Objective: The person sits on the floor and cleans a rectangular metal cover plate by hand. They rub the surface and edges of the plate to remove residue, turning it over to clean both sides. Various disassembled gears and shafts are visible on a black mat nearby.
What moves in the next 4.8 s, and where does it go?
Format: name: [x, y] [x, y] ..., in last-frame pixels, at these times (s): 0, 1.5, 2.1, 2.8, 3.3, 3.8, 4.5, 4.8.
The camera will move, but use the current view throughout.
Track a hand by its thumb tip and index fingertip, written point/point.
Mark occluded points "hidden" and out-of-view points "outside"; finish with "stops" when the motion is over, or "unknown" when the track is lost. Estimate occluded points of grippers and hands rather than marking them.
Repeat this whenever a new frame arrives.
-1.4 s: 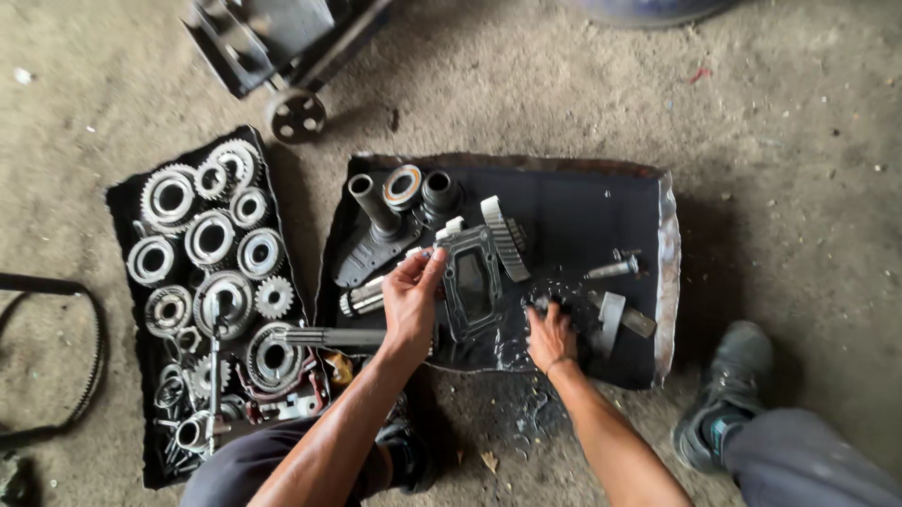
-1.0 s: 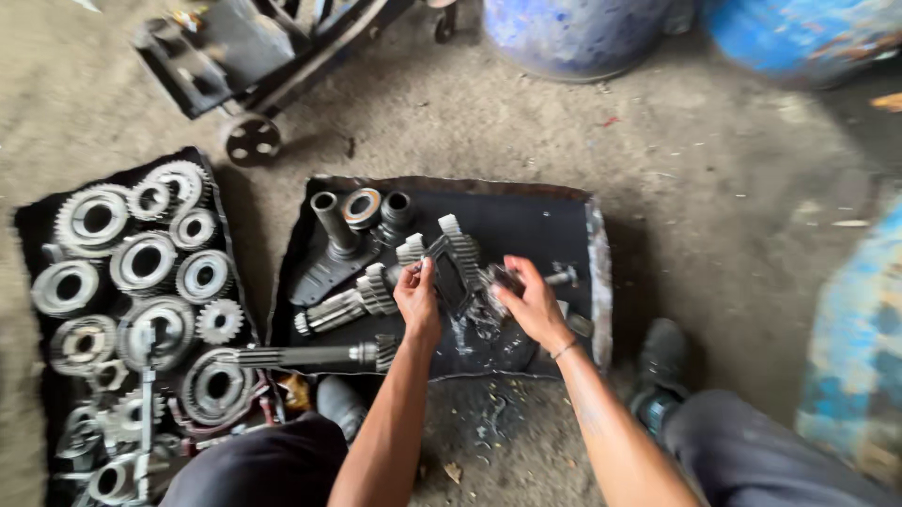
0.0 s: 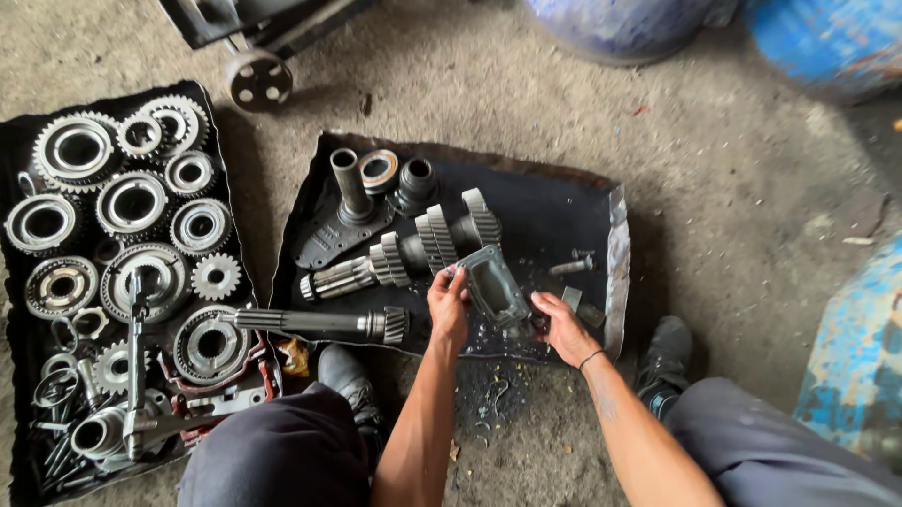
rectangular metal cover plate: [495, 286] [484, 308] [469, 311] [471, 320] [483, 315] [494, 289] [503, 296] [503, 304]
small dirty grey rag: [538, 321] [525, 334] [507, 342] [510, 340] [517, 307] [508, 297] [514, 336] [519, 330]
left hand: [461, 271]/[462, 269] [462, 290]/[489, 286] [449, 290]/[475, 288] [453, 294]/[479, 302] [451, 286]/[492, 290] [472, 281]/[510, 282] [481, 281]/[512, 279] [456, 284]/[499, 278]
right hand: [537, 301]/[531, 305] [529, 325]/[530, 320] [502, 329]/[501, 329] [515, 335]/[522, 320] [527, 299]/[524, 294] [508, 310]/[508, 295] [524, 329]/[519, 317] [527, 354]/[525, 338]

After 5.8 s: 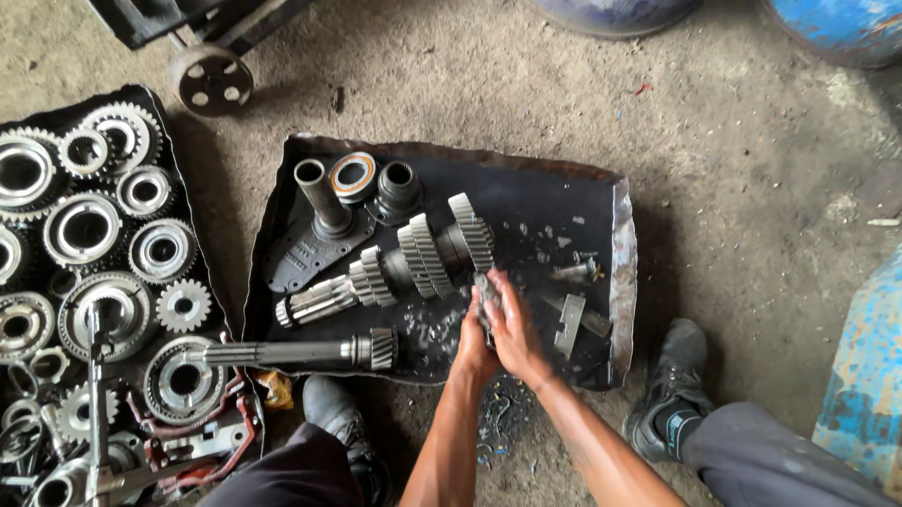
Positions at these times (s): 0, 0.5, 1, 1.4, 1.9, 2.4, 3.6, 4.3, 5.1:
rectangular metal cover plate: [482, 310] [489, 307] [496, 303] [494, 295] [489, 282] [494, 251] [507, 235] [492, 248] [537, 189]
small dirty grey rag: [486, 294] [494, 326] [560, 279] [534, 310] [505, 344] [536, 264] [513, 215] [509, 267] [504, 321]
left hand: [472, 293]/[500, 281] [449, 285]/[482, 263] [453, 278]/[500, 274] [450, 277]/[484, 271] [446, 270]/[484, 264] [486, 260]/[495, 245] [503, 255]/[510, 250] [466, 247]/[469, 242] [507, 188]/[500, 177]
right hand: [489, 301]/[493, 276] [512, 349]/[488, 336] [562, 281]/[568, 275] [510, 326]/[523, 312] [509, 312]/[513, 308] [543, 261]/[558, 264] [521, 188]/[537, 207] [520, 293]/[533, 282] [578, 227]/[570, 209]

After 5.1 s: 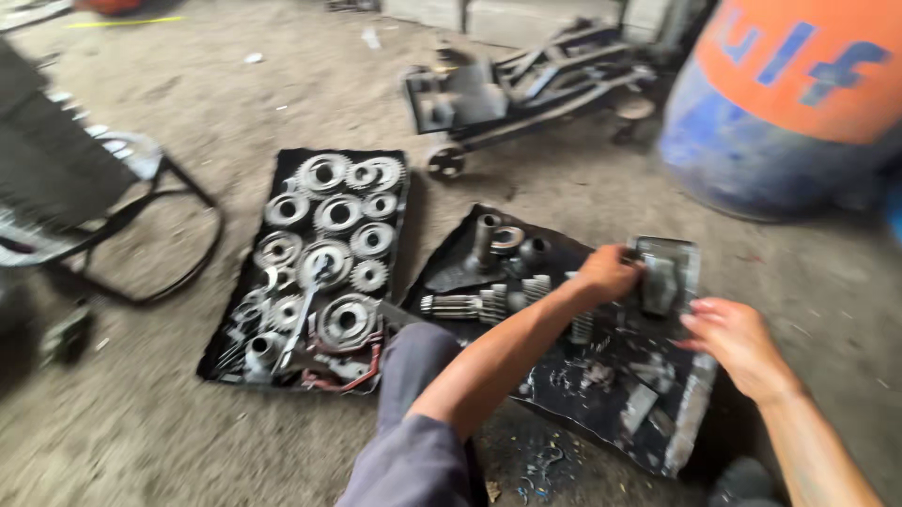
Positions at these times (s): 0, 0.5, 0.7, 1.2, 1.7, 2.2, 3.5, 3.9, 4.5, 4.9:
rectangular metal cover plate: [662, 279] [675, 292] [663, 299] [672, 286] [682, 273] [680, 277] [689, 272] stops
left hand: [641, 268]/[635, 263] [635, 320]/[643, 305] [621, 319]/[635, 302] unknown
right hand: [688, 319]/[685, 307] [706, 335]/[707, 324] [690, 346]/[695, 337] [623, 332]/[635, 318] unknown

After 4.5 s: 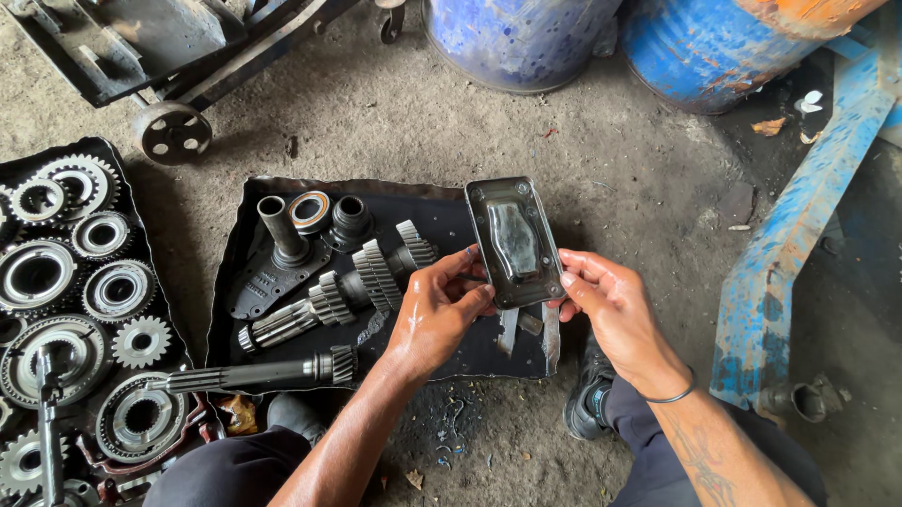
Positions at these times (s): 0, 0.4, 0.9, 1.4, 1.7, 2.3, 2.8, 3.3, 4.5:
rectangular metal cover plate: [514, 242] [515, 240] [514, 238] [510, 234] [509, 232] [507, 231] [501, 232] [466, 262] [524, 283]
left hand: [489, 288]/[488, 244] [484, 282]/[486, 247] [478, 286]/[486, 251] [474, 288]/[479, 249] [474, 287]/[476, 245] [477, 282]/[481, 248] [477, 282]/[468, 247] [457, 260]/[491, 261] [467, 267]/[512, 297]
right hand: [566, 278]/[548, 256] [568, 273]/[552, 255] [567, 274]/[554, 250] [561, 280]/[553, 248] [560, 283]/[556, 247] [561, 279]/[557, 247] [549, 287]/[548, 251] [516, 307]/[509, 280] [578, 268]/[564, 265]

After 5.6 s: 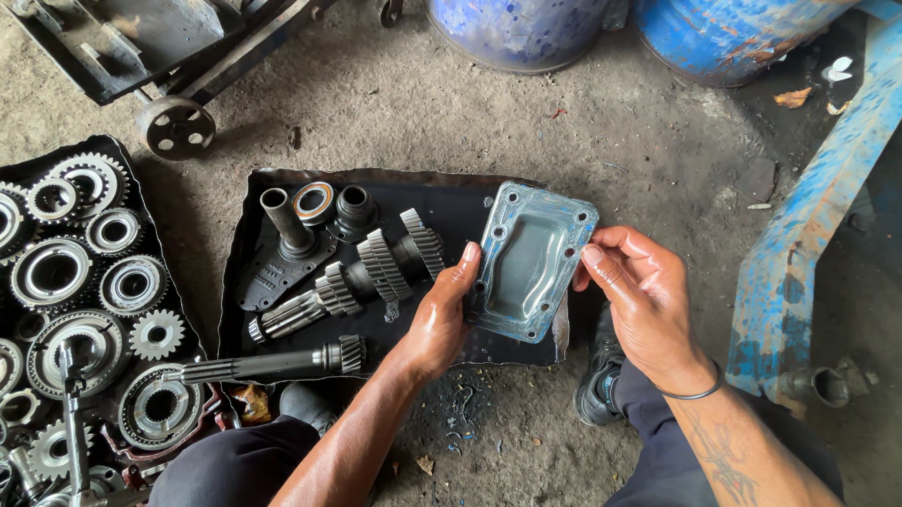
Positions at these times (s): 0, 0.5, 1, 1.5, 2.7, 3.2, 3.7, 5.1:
rectangular metal cover plate: [530, 262] [529, 259] [515, 246] [515, 246] [551, 248] [512, 251] [473, 242] [491, 250]
left hand: [469, 248]/[516, 275] [471, 247]/[517, 284] [463, 245]/[505, 272] [469, 250]/[502, 277] [528, 297]/[530, 250] [484, 279]/[508, 270] [427, 253]/[478, 255] [468, 261]/[467, 227]
right hand: [590, 255]/[579, 249] [587, 249]/[573, 242] [551, 283]/[546, 279] [540, 290]/[536, 283] [546, 284]/[541, 274] [539, 279]/[542, 273] [573, 267]/[566, 272] [522, 315]/[519, 292]

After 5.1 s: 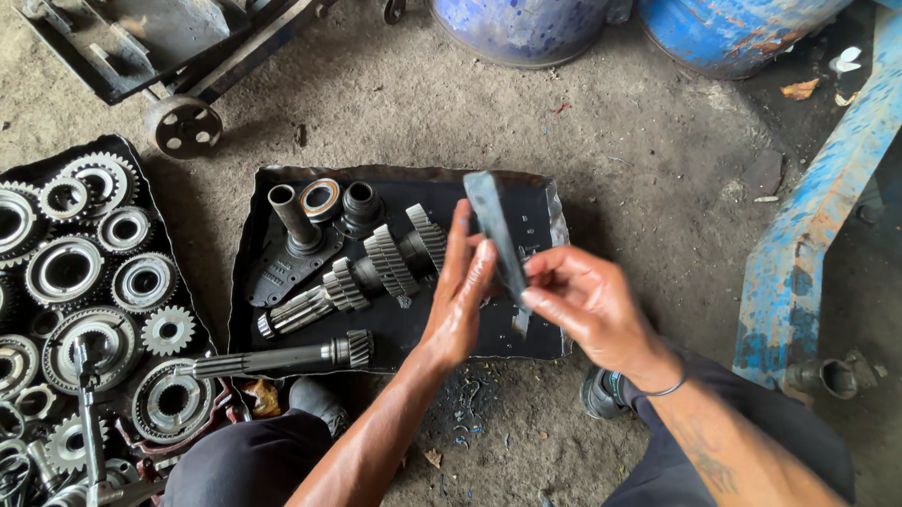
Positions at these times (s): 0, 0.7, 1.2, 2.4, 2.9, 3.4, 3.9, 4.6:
rectangular metal cover plate: [496, 237] [478, 250] [503, 261] [491, 264] [484, 270] [533, 242] [511, 263] [543, 247]
left hand: [472, 247]/[472, 214] [394, 228]/[501, 209] [431, 229]/[499, 221] [444, 236]/[456, 227] [442, 242]/[444, 221] [470, 261]/[476, 259] [474, 254]/[478, 261] [500, 447]/[530, 374]
right hand: [527, 301]/[524, 278] [526, 292]/[556, 245] [532, 289]/[549, 264] [523, 273]/[534, 263] [513, 293]/[523, 285] [567, 251]/[580, 245] [546, 278]/[555, 271] [574, 254]/[586, 251]

